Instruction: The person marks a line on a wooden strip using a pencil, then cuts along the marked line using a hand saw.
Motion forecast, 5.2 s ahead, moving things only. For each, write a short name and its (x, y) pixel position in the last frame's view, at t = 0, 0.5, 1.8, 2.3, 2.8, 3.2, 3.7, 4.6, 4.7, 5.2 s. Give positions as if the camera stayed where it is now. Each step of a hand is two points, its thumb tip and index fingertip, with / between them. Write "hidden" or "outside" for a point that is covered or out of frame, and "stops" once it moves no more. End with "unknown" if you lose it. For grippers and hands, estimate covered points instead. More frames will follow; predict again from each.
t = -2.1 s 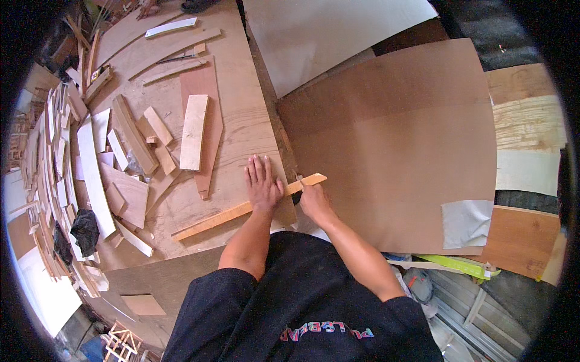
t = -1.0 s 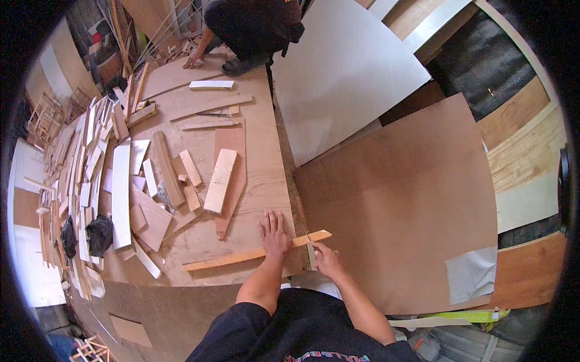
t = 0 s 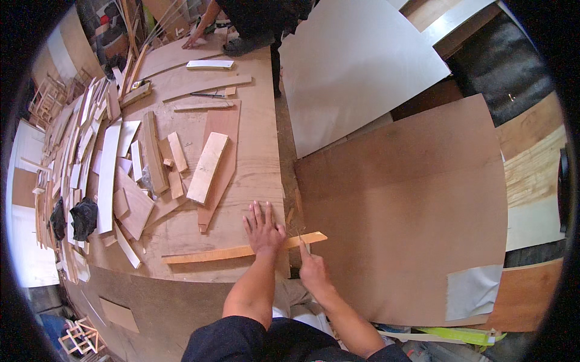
right hand: (306, 261)/(302, 241) (303, 249)/(301, 232) (304, 253)/(299, 234) (305, 254)/(299, 234) (306, 263)/(299, 243) (306, 260)/(299, 241) (307, 262)/(300, 242) (310, 256)/(309, 239) (302, 247)/(300, 233) (303, 244)/(298, 229)

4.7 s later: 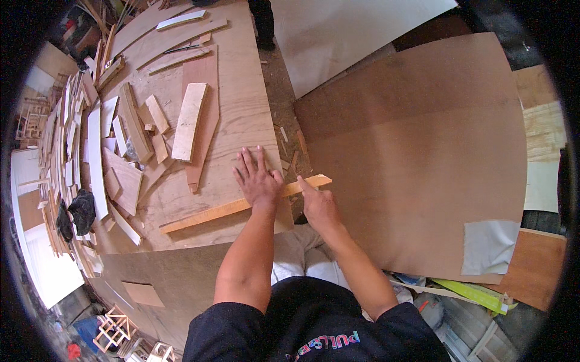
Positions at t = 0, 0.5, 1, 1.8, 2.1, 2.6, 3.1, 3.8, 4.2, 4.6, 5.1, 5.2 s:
long wooden strip with angled end: (244, 204) (246, 204) (245, 205) (208, 208) (166, 218) (156, 212) (204, 216) (274, 214) (248, 211) (247, 200) (253, 206) (250, 208)
thin orange hacksaw blade: (310, 194) (309, 189) (336, 212) (310, 178) (267, 174) (248, 174) (325, 176) (371, 146) (347, 176) (338, 186) (344, 200) (339, 209)
right hand: (306, 194)/(302, 178) (307, 190)/(301, 174) (332, 217)/(331, 195) (297, 156)/(302, 146) (248, 147)/(257, 135) (221, 147)/(218, 148) (322, 136)/(296, 141) (372, 126)/(346, 129) (343, 149)/(334, 150) (330, 166)/(329, 164) (342, 190)/(337, 186) (337, 197)/(333, 193)

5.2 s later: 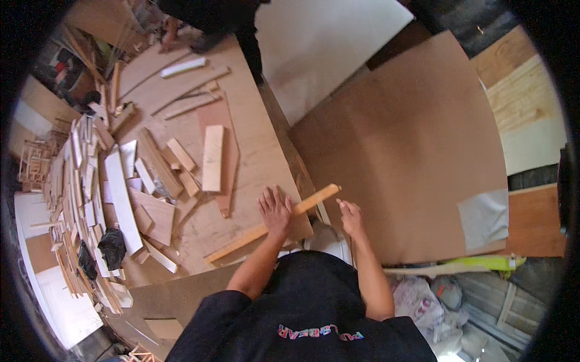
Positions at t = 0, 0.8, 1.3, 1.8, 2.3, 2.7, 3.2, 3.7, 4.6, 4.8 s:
thin orange hacksaw blade: (344, 213) (327, 209) (326, 206) (327, 206) (336, 219) (328, 211) (332, 214) (334, 218) (335, 225) (348, 229)
right hand: (341, 203)/(337, 200) (324, 206)/(327, 209) (325, 205)/(326, 208) (326, 204)/(326, 206) (330, 212)/(332, 215) (326, 209)/(327, 210) (327, 210)/(329, 212) (329, 211)/(331, 214) (332, 220)/(333, 224) (342, 220)/(343, 220)

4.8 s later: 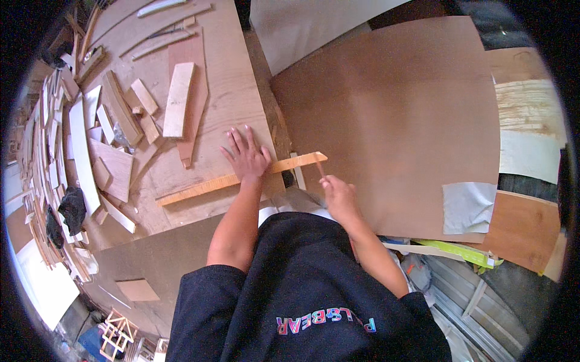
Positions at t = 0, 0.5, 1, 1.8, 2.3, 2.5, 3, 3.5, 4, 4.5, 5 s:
long wooden strip with angled end: (240, 176) (233, 172) (211, 186) (224, 174) (210, 170) (217, 168) (227, 163) (228, 162) (230, 166) stops
thin orange hacksaw blade: (329, 192) (337, 171) (339, 184) (321, 188) (306, 181) (305, 177) (316, 174) (302, 155) (298, 154) stops
left hand: (262, 146)/(247, 125) (263, 171)/(267, 159) (233, 177)/(237, 173) (249, 171)/(249, 154) (233, 164)/(239, 147) (249, 162)/(254, 145) (268, 147)/(267, 137) (260, 135)/(254, 114) (264, 136)/(254, 112) (262, 141)/(255, 113) (263, 141)/(256, 112)
right hand: (324, 180)/(325, 181) (323, 152)/(324, 150) (327, 166)/(332, 140) (317, 175)/(317, 163) (302, 170)/(299, 165) (302, 166)/(296, 162) (315, 170)/(309, 169) (305, 160)/(302, 161) (302, 158)/(302, 161) (290, 156)/(294, 163) (296, 156)/(300, 165)

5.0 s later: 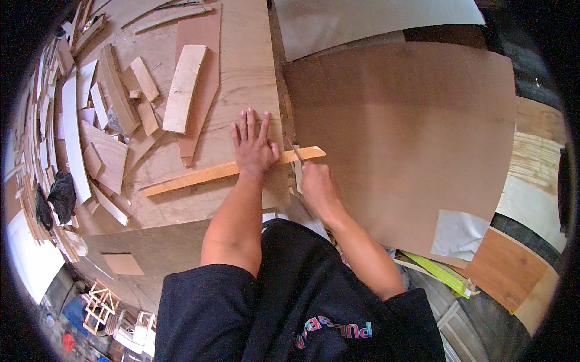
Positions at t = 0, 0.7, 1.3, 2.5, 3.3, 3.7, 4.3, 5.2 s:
long wooden strip with angled end: (233, 168) (233, 169) (232, 170) (234, 168) (233, 163) (224, 168) (237, 246) (178, 295)
thin orange hacksaw blade: (303, 165) (300, 167) (301, 169) (301, 174) (323, 175) (325, 162) (353, 180) (265, 268)
left hand: (271, 144)/(268, 112) (269, 142)/(267, 111) (268, 145)/(266, 113) (270, 143)/(267, 110) (278, 137)/(268, 112) (263, 170)/(263, 151) (251, 233)/(248, 207) (196, 286)/(170, 274)
right hand: (305, 168)/(307, 176) (301, 162)/(300, 166) (300, 172)/(301, 178) (301, 170)/(301, 175) (321, 148)/(326, 147) (316, 145)/(321, 142) (328, 197)/(328, 169) (236, 277)/(221, 231)

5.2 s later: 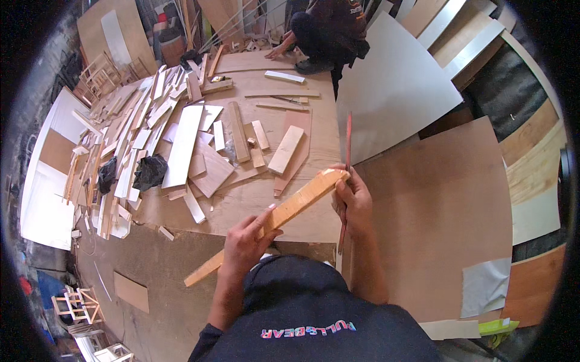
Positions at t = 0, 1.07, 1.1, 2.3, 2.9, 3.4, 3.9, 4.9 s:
long wooden strip with angled end: (267, 224) (240, 183) (238, 183) (227, 180) (281, 198) (304, 221) (311, 219) (305, 222)
thin orange hacksaw blade: (346, 186) (293, 160) (293, 161) (305, 206) (353, 220) (375, 244) (365, 241) (362, 227)
left hand: (278, 233)/(272, 205) (257, 182)/(253, 155) (256, 182)/(252, 155) (247, 170)/(244, 154) (302, 203)/(307, 186) (325, 227)/(333, 215) (329, 197)/(318, 183) (331, 206)/(319, 188)
right hand: (335, 177)/(329, 166) (295, 169)/(298, 163) (294, 170)/(297, 164) (302, 202)/(305, 196) (351, 224)/(353, 216) (375, 236)/(380, 225) (362, 234)/(360, 236) (360, 222)/(359, 225)

